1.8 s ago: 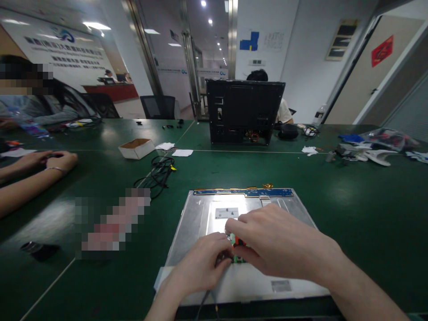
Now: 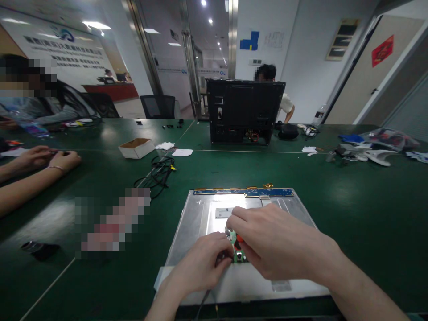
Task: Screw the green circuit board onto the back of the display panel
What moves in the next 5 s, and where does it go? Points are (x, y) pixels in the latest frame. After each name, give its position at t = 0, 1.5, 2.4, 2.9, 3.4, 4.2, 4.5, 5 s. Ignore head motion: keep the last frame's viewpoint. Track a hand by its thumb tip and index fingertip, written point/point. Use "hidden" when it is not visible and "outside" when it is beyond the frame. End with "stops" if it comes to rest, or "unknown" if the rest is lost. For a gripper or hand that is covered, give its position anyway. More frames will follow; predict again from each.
right hand: (246, 243)/(241, 242) (239, 245)/(238, 240) (238, 246)/(238, 240) (238, 244)/(238, 241) (243, 247)/(239, 246) (239, 247)/(237, 246) (240, 253)/(237, 247) (236, 243)/(236, 240)

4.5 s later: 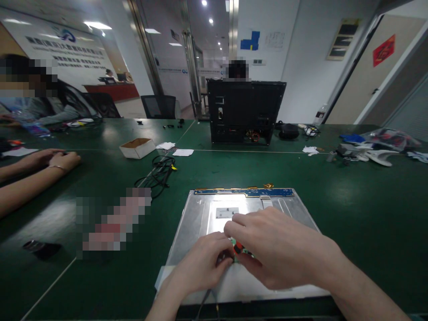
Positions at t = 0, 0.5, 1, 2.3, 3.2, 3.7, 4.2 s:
right hand: (241, 254)/(238, 247) (236, 244)/(236, 240) (241, 248)/(238, 246) (245, 256)/(239, 248) (245, 250)/(239, 247) (241, 252)/(240, 246) (239, 248)/(238, 242)

